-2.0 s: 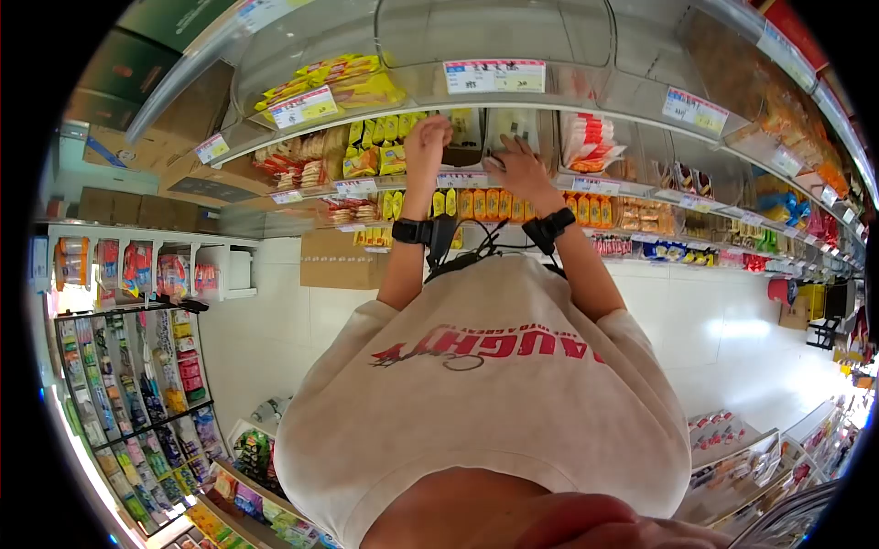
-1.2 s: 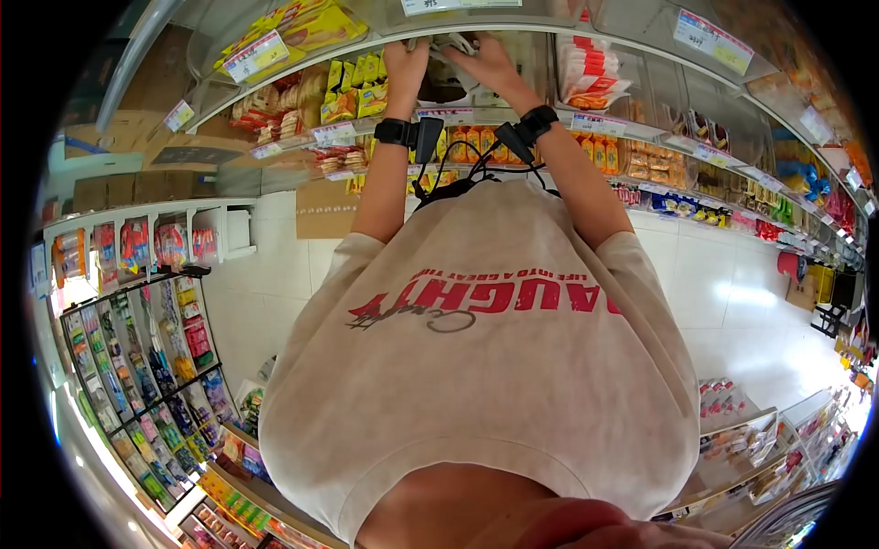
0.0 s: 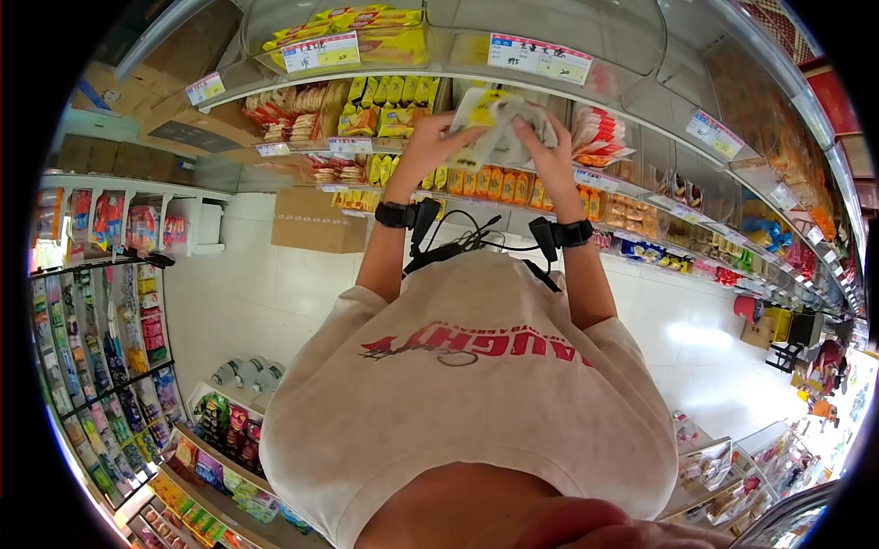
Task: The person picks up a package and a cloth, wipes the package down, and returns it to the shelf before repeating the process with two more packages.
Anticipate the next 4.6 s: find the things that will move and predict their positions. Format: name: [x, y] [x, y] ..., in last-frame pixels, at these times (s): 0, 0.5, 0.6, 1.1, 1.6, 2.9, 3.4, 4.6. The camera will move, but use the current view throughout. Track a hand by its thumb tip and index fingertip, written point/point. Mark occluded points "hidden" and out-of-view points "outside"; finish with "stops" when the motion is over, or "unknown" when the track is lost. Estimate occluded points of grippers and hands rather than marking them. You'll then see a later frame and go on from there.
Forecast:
grey cleaning cloth: [525, 124] [496, 112] [479, 119] [475, 178] [556, 213] [604, 274] [622, 231] [503, 175]
clear snack package with yellow label: [479, 126] [460, 165] [447, 164] [440, 157] [519, 191] [591, 248] [594, 251] [468, 179]
left hand: [481, 134]/[480, 128] [464, 166]/[465, 164] [449, 162]/[449, 159] [449, 172]/[462, 165] [511, 188]/[512, 198] [589, 259]/[587, 248] [591, 262]/[584, 258] [473, 177]/[473, 161]
right hand: [523, 119]/[521, 110] [495, 122]/[494, 119] [482, 137]/[481, 136] [472, 193]/[479, 160] [532, 225]/[532, 208] [606, 273]/[599, 260] [614, 238]/[610, 224] [487, 181]/[493, 169]

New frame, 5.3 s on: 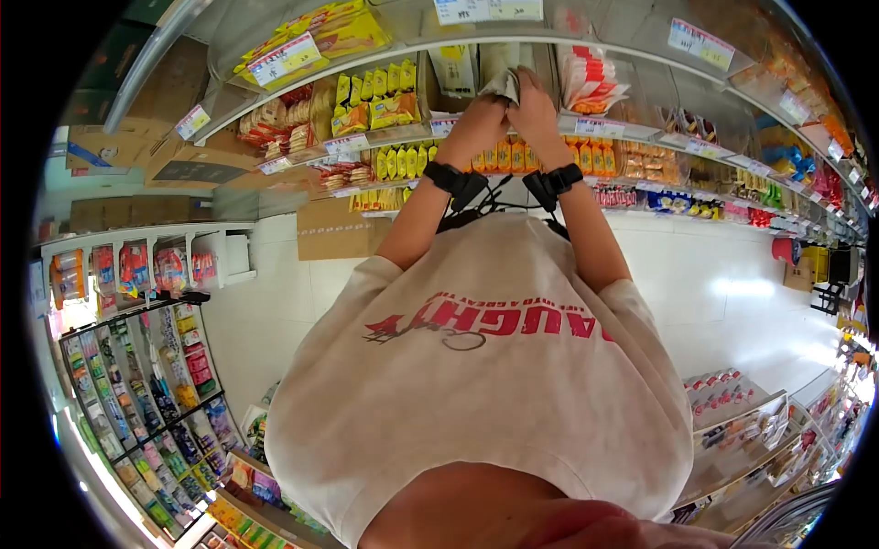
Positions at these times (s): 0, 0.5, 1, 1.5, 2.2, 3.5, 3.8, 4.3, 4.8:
grey cleaning cloth: [505, 86] [494, 83] [492, 67] [478, 53] [466, 77] [397, 98] [442, 126] [482, 128] [564, 178]
clear snack package with yellow label: [455, 69] [455, 69] [455, 69] [442, 76] [423, 89] [371, 133] [384, 144] [436, 136] [551, 112]
left hand: [504, 119]/[508, 109] [519, 124]/[513, 111] [518, 120]/[522, 109] [443, 51]/[439, 46] [409, 92]/[417, 86] [328, 142]/[347, 123] [340, 155]/[332, 150] [403, 148]/[419, 128] [523, 142]/[550, 120]
right hand: [513, 98]/[516, 70] [503, 94]/[512, 84] [492, 72]/[500, 64] [466, 46]/[472, 43] [456, 80]/[453, 71] [398, 120]/[393, 94] [433, 146]/[434, 116] [469, 156]/[457, 105] [555, 185]/[556, 131]

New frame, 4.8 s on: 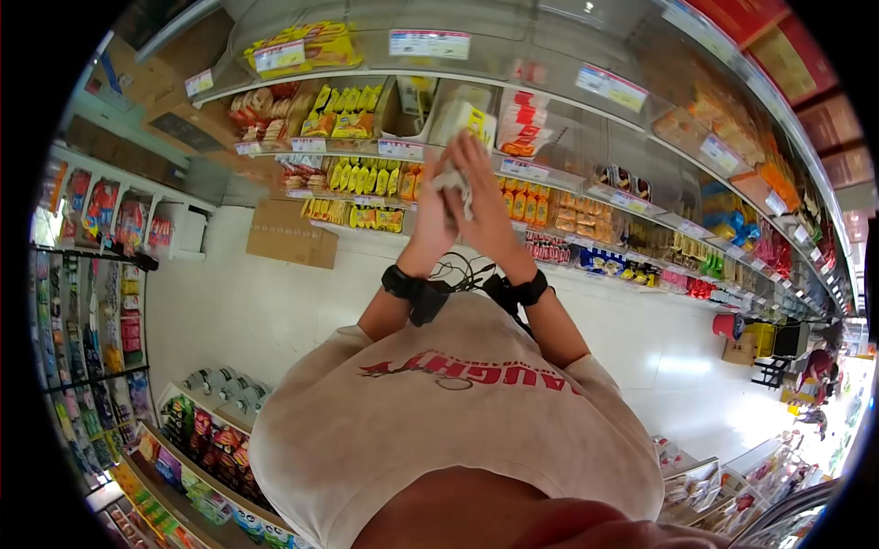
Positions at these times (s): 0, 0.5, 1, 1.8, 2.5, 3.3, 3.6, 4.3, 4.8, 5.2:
grey cleaning cloth: [453, 185] [553, 209] [535, 216] [435, 178] [477, 160] [429, 135] [441, 124] [379, 123] [375, 139] [347, 158]
clear snack package with yellow label: [463, 137] [513, 198] [500, 186] [391, 163] [441, 163] [459, 108] [459, 108] hidden hidden hidden
clear snack package with yellow label: hidden hidden hidden hidden [391, 100] [412, 98] [420, 98] [363, 131] [326, 160] [365, 146]
left hand: [427, 153]/[459, 142] [515, 208]/[517, 202] [497, 201]/[486, 187] [383, 162]/[390, 159] [418, 183]/[428, 178] [420, 102]/[412, 96] [433, 102]/[425, 105] [348, 111]/[353, 111] [319, 155]/[333, 144] [335, 154]/[372, 142]
right hand: [447, 192]/[452, 145] [573, 195]/[552, 183] [513, 222]/[514, 205] [401, 185]/[409, 173] [448, 145]/[458, 146] [427, 145]/[443, 131] [434, 129]/[446, 122] [374, 127]/[385, 122] [365, 151]/[381, 141] [344, 170]/[350, 129]

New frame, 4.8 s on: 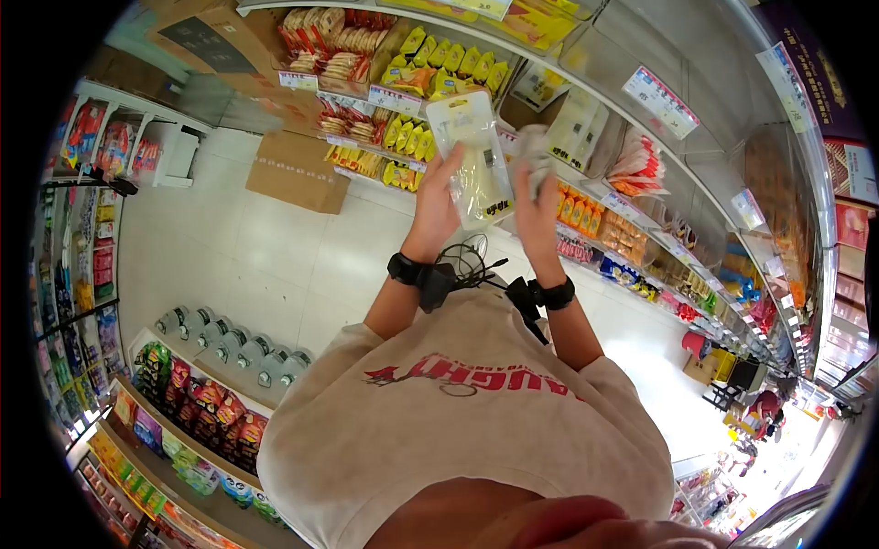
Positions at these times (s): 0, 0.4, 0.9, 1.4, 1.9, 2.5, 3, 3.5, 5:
grey cleaning cloth: [532, 151] [520, 180] [614, 229] [649, 255] [653, 292] [642, 299] [669, 235] [600, 202] [632, 159]
clear snack package with yellow label: [471, 159] [531, 166] [619, 195] [646, 234] [669, 258] [653, 253] [648, 274] [568, 210] [614, 142]
left hand: [457, 147]/[470, 133] [486, 157]/[523, 151] [609, 189]/[609, 178] [654, 226]/[639, 185] [656, 246]/[660, 239] [640, 254]/[643, 233] [645, 272]/[641, 249] [561, 197]/[563, 191] [586, 145]/[586, 110]
right hand: [522, 165]/[530, 152] [510, 193]/[534, 146] [607, 224]/[622, 196] [647, 257]/[645, 242] [646, 297]/[671, 273] [634, 309]/[650, 278] [667, 240]/[676, 215] [592, 196]/[582, 179] [626, 162]/[648, 151]

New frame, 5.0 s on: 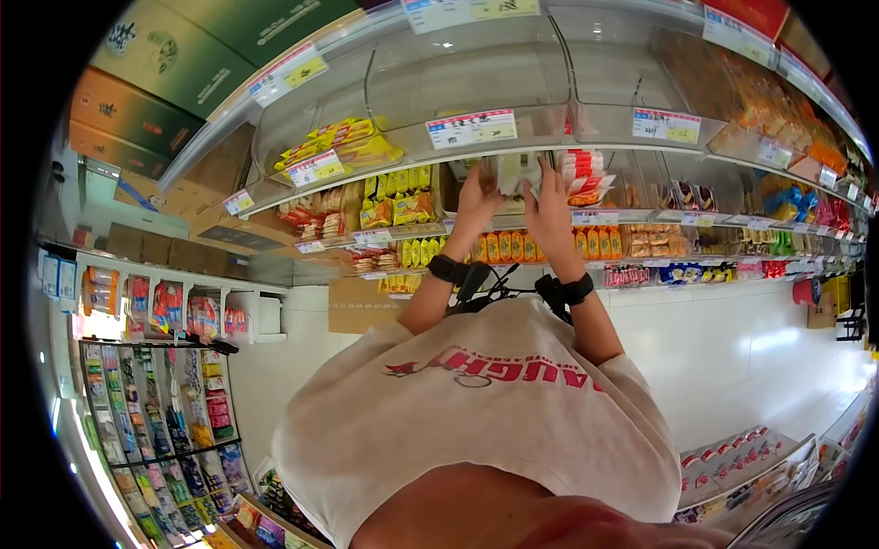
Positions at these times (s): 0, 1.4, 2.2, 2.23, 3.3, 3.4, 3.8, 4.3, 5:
grey cleaning cloth: [533, 178] [475, 160] [481, 162] [481, 162] [518, 181] [508, 180] [439, 241] [479, 256] [558, 271]
clear snack package with yellow label: hidden [456, 161] [462, 187] [461, 186] [448, 194] [447, 210] [437, 289] [458, 280] [526, 255]
left hand: [504, 192]/[489, 163] [463, 171]/[451, 145] [453, 187]/[443, 168] [453, 187]/[442, 168] [441, 200]/[442, 195] [431, 213]/[432, 205] [418, 254]/[419, 247] [429, 252]/[425, 241] [533, 258]/[537, 242]
right hand: [530, 184]/[542, 159] [468, 165]/[472, 146] [471, 158]/[478, 142] [470, 159]/[477, 143] [522, 172]/[526, 173] [510, 175]/[515, 170] [429, 249]/[437, 235] [467, 262]/[468, 252] [556, 289]/[566, 246]

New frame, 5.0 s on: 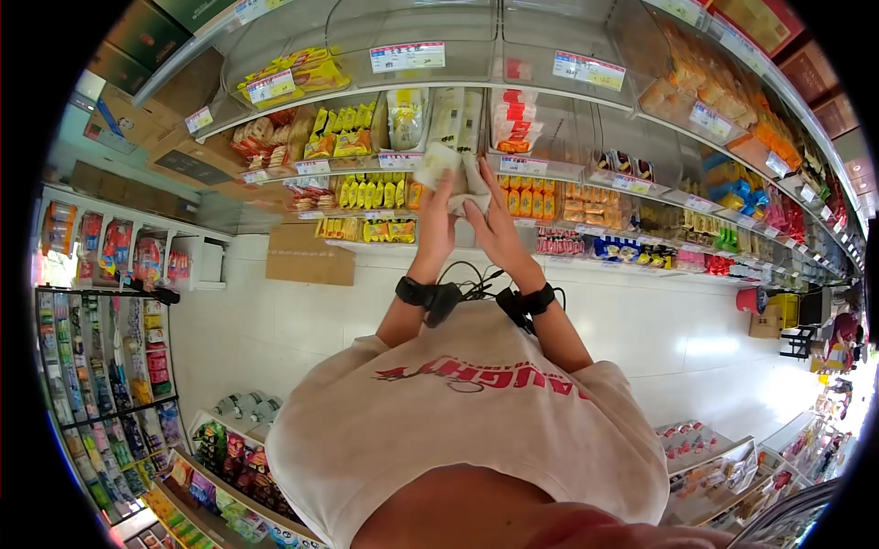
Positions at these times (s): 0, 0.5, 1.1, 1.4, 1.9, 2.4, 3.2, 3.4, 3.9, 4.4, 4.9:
grey cleaning cloth: [471, 189] [528, 243] [535, 252] [505, 219] [400, 187] [363, 147] [452, 134] [432, 142] [468, 116] [443, 116] [457, 114]
clear snack package with yellow label: [442, 172] [483, 194] [479, 222] [476, 199] [390, 164] [356, 170] [401, 154] [415, 138] [436, 120] hidden hidden
left hand: [447, 173]/[455, 164] [473, 199]/[481, 199] [467, 210]/[472, 205] [472, 197]/[462, 182] [373, 182]/[398, 169] [358, 186]/[372, 175] [390, 157]/[397, 164] [403, 139]/[406, 146] [430, 114]/[441, 116] [437, 98]/[450, 99] [444, 95]/[458, 101]
right hand: [467, 206]/[481, 169] [523, 238]/[515, 221] [527, 239]/[519, 222] [497, 229]/[501, 210] [393, 211]/[393, 170] [355, 154]/[374, 127] [436, 129]/[441, 128] [412, 145]/[418, 145] [452, 113]/[456, 108] [445, 127]/[452, 97] [450, 118]/[466, 97]

